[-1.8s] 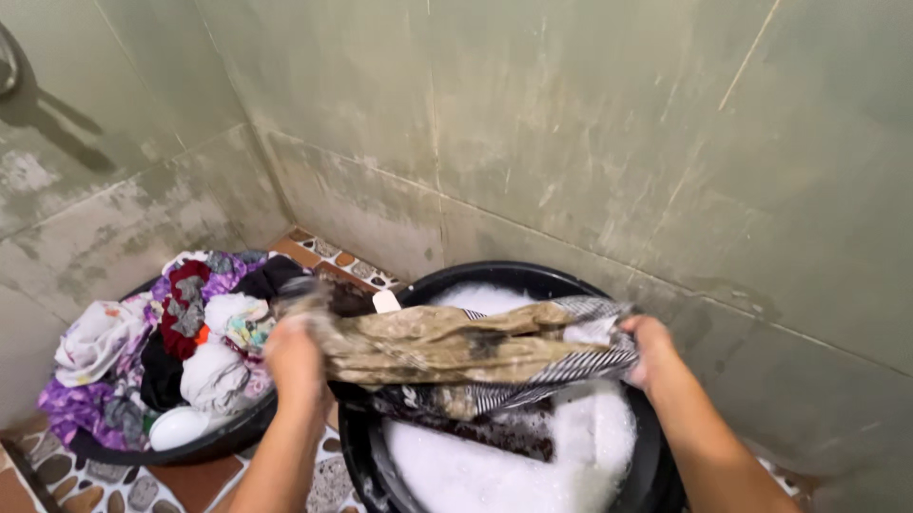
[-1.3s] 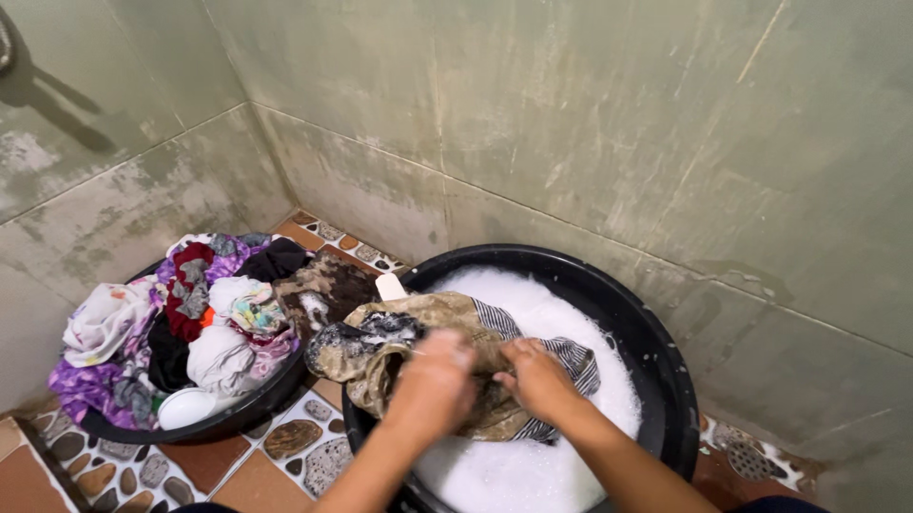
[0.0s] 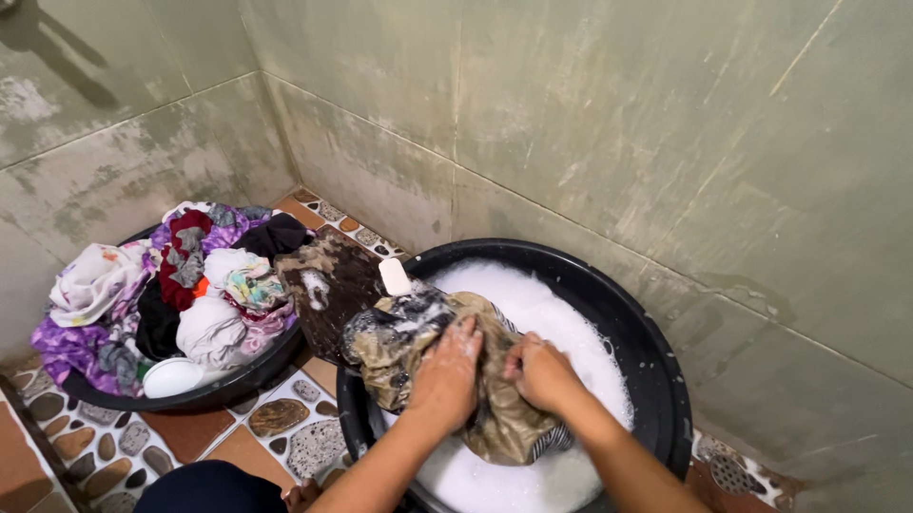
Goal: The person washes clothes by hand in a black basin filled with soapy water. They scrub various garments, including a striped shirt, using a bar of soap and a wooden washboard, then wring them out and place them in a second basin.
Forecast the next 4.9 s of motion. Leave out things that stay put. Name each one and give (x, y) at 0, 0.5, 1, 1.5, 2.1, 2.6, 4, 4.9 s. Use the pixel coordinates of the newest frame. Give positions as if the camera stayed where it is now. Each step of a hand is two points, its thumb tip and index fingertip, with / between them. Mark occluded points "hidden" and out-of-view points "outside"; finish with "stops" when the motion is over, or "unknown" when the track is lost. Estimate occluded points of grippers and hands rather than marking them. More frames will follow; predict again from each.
tan garment with striped panel: (464, 373) (484, 380) (481, 380) (477, 399) (481, 389) (476, 369) (442, 352) (468, 296)
left hand: (463, 374)/(477, 328) (487, 348)/(483, 342) (489, 419)/(484, 424) (478, 415)/(463, 347) (457, 371)/(452, 370) (376, 276)/(386, 263) (513, 450)/(488, 418) (496, 169)/(479, 153)
right hand: (514, 373)/(515, 371) (546, 308)/(544, 322) (567, 306)/(575, 302) (511, 345)/(511, 342) (542, 450)/(541, 438) (536, 314)/(552, 313) (514, 422)/(513, 428) (519, 343)/(532, 335)

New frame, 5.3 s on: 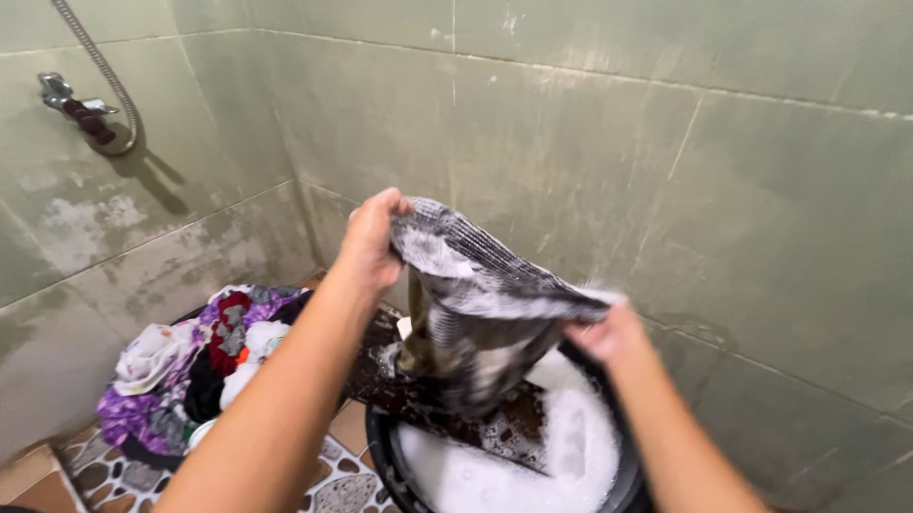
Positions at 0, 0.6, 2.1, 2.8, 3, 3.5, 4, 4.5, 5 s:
tan garment with striped panel: (478, 302) (530, 322) (515, 345) (472, 388) (476, 412) (435, 459) (471, 431) (460, 426) (458, 422)
left hand: (408, 200)/(410, 204) (419, 282)/(423, 264) (490, 230)/(509, 216) (461, 281)/(496, 305) (452, 306)/(476, 326) (428, 397)/(418, 394) (388, 353)/(395, 356) (393, 360)/(380, 345) (391, 362)/(357, 305)
right hand: (596, 290)/(577, 288) (674, 221)/(685, 211) (504, 385)/(508, 388) (518, 414)/(526, 398) (538, 455)/(552, 447) outside (590, 386)/(593, 378) (567, 453)/(599, 446) (557, 457)/(580, 450)

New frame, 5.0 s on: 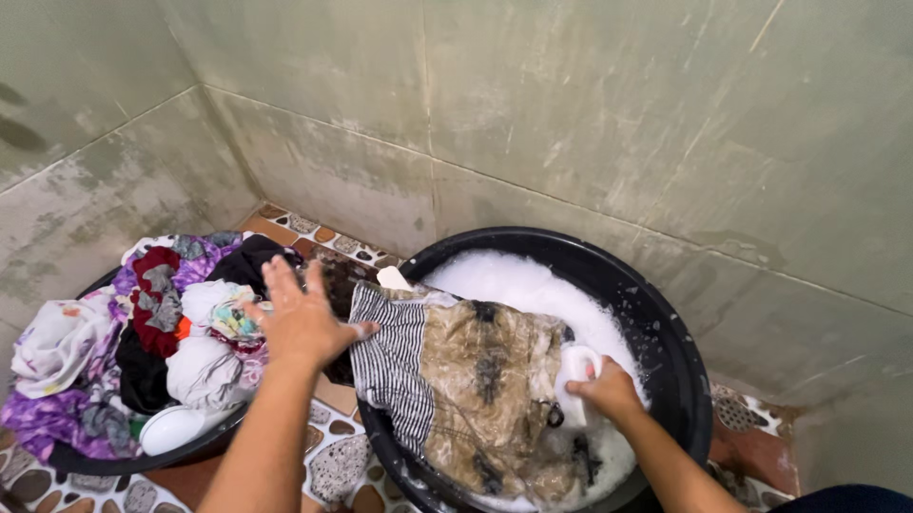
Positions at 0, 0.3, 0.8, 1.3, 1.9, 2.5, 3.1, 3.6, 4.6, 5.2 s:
tan garment with striped panel: (468, 388) (467, 393) (473, 388) (473, 378) (487, 379) (484, 378) (479, 375) (482, 380) (491, 385) (485, 378)
white scrub brush with handle: (576, 382) (598, 390) (597, 359) (536, 323) (586, 322) (572, 324) (547, 303) (586, 347) (498, 341) (506, 318)
dark wooden washboard: (337, 292) (330, 302) (319, 325) (304, 340) stops
left hand: (373, 330)/(311, 262) (374, 337)/(288, 278) (378, 357)/(299, 325) (371, 349)/(349, 336) (383, 323)/(364, 317) (371, 339)/(361, 325) (373, 341)/(363, 332) (375, 341)/(361, 330) (379, 336)/(362, 327) (381, 336)/(364, 331)
right hand: (569, 388)/(591, 375) (590, 376)/(600, 380) (589, 350)/(621, 345) (526, 324)/(538, 314) (581, 336)/(608, 317) (534, 340)/(576, 300) (520, 326)/(548, 295) (569, 373)/(610, 332) (485, 360)/(528, 310) (492, 334)/(531, 289)

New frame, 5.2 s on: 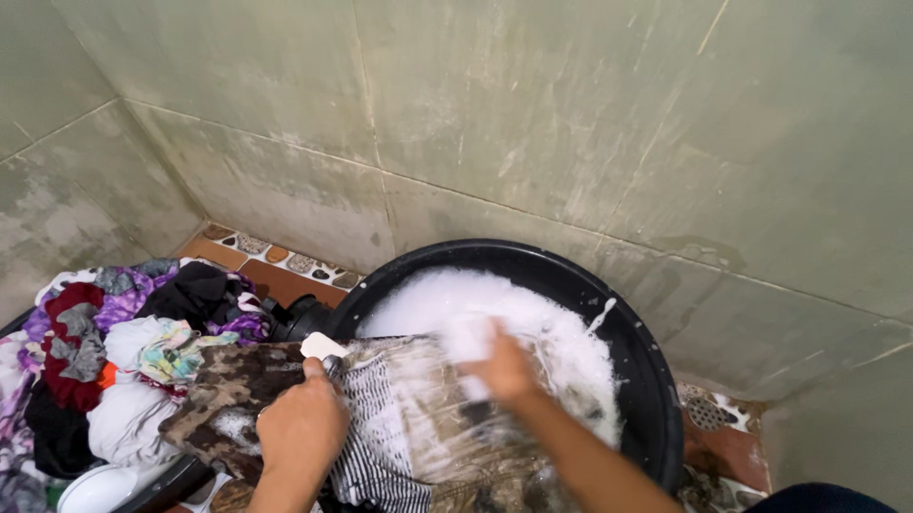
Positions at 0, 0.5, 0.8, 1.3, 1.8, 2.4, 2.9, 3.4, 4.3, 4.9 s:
tan garment with striped panel: (449, 420) (466, 413) (452, 428) (482, 417) (450, 416) (451, 424) (430, 413) (430, 405) (444, 393) (443, 403)
white scrub brush with handle: (471, 349) (420, 420) (564, 382) (583, 357) (557, 285) (582, 435) (494, 319) (549, 348) (397, 414) (559, 380)
left hand: (331, 384)/(312, 379) (341, 381)/(314, 371) (377, 441)/(322, 429) (429, 442)/(430, 413) (360, 368)/(350, 364) (395, 391)/(397, 362) (350, 400)/(315, 353) (345, 396)/(323, 382) (350, 391)/(327, 369) (391, 441)/(362, 425)
right hand: (457, 369)/(497, 315) (423, 454)/(444, 383) (553, 405)/(588, 368) (574, 371)/(591, 340) (549, 296)/(566, 262) (590, 445)/(565, 422) (477, 329)/(491, 302) (528, 356)/(574, 322) (413, 442)/(440, 377) (552, 378)/(565, 362)

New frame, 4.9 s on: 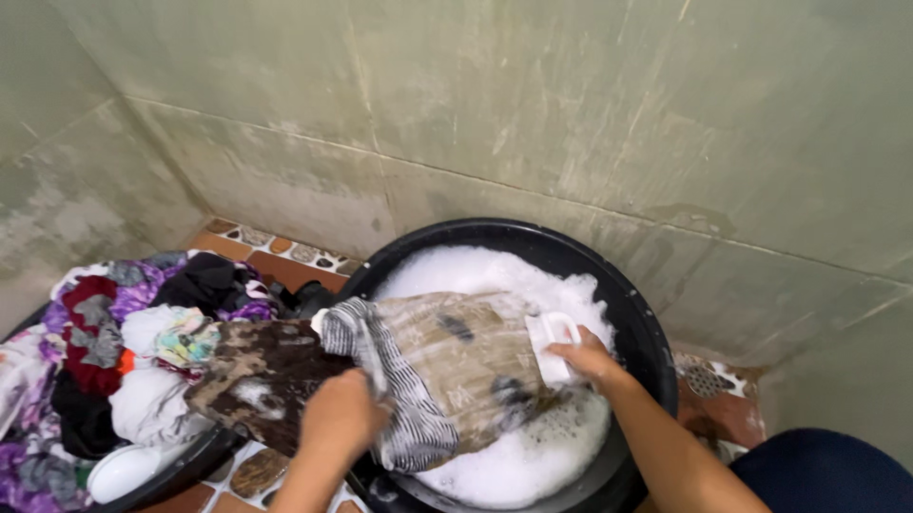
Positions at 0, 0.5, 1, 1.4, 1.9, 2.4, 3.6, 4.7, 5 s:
tan garment with striped panel: (442, 368) (422, 337) (415, 332) (427, 324) (411, 334) (417, 334) (425, 337) (493, 280) (546, 281)
white scrub brush with handle: (555, 348) (556, 269) (462, 325) (386, 345) (475, 320) (530, 301) (532, 321) (542, 338) (564, 350)
left hand: (394, 404)/(365, 392) (351, 327)/(310, 314) (362, 370)/(341, 326) (371, 372)/(345, 326) (366, 375)/(341, 329) (368, 378)/(341, 327) (359, 365)/(363, 332) (504, 202)/(518, 182) (573, 180)/(601, 159)
right hand: (548, 346)/(560, 331) (546, 274)/(572, 246) (463, 351)/(490, 306) (403, 369)/(427, 320) (476, 348)/(505, 299) (506, 326)/(548, 284) (519, 341)/(551, 302) (564, 371)/(535, 311) (547, 347)/(526, 306)

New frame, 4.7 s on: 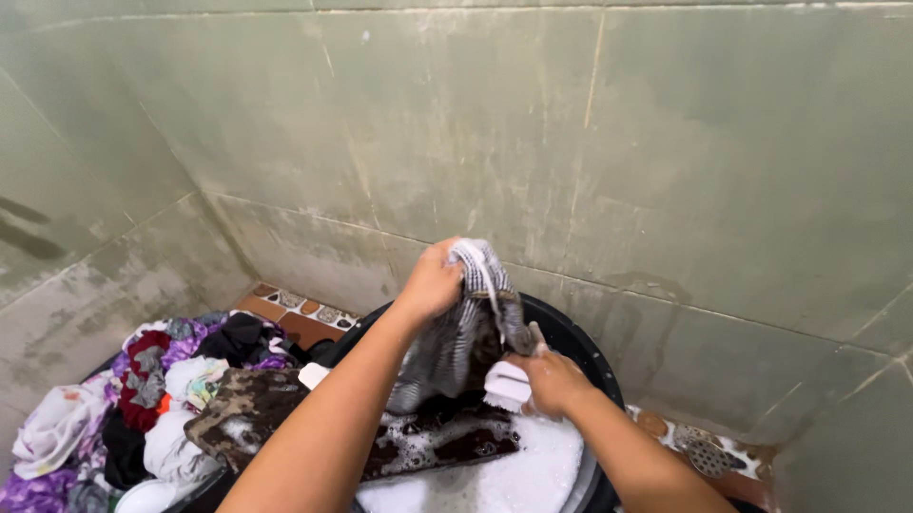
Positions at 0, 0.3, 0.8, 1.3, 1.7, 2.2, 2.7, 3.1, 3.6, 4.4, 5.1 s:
tan garment with striped panel: (459, 328) (499, 329) (438, 395) (427, 465) (435, 438) (432, 424) (410, 431) (414, 428) (419, 426) (409, 419) (408, 425)
white scrub brush with handle: (509, 385) (528, 396) (561, 418) (567, 451) (539, 339) (339, 384) (442, 372) (521, 378) (438, 403) (524, 365) (503, 365)
left hand: (461, 262)/(476, 245) (494, 244)/(518, 228) (381, 312)/(406, 320) (342, 456)/(368, 439) (328, 384)/(336, 395) (311, 395)/(296, 411) (320, 404)/(303, 409) stops
right hand: (527, 417)/(506, 360) (516, 394)/(503, 356) (570, 435)/(546, 407) (582, 464)/(558, 447) (541, 368)/(547, 332) (345, 416)/(365, 373) (432, 400)/(459, 374) (504, 395)/(546, 355) (430, 430)/(462, 382) (499, 378)/(548, 340) (487, 394)/(527, 351)

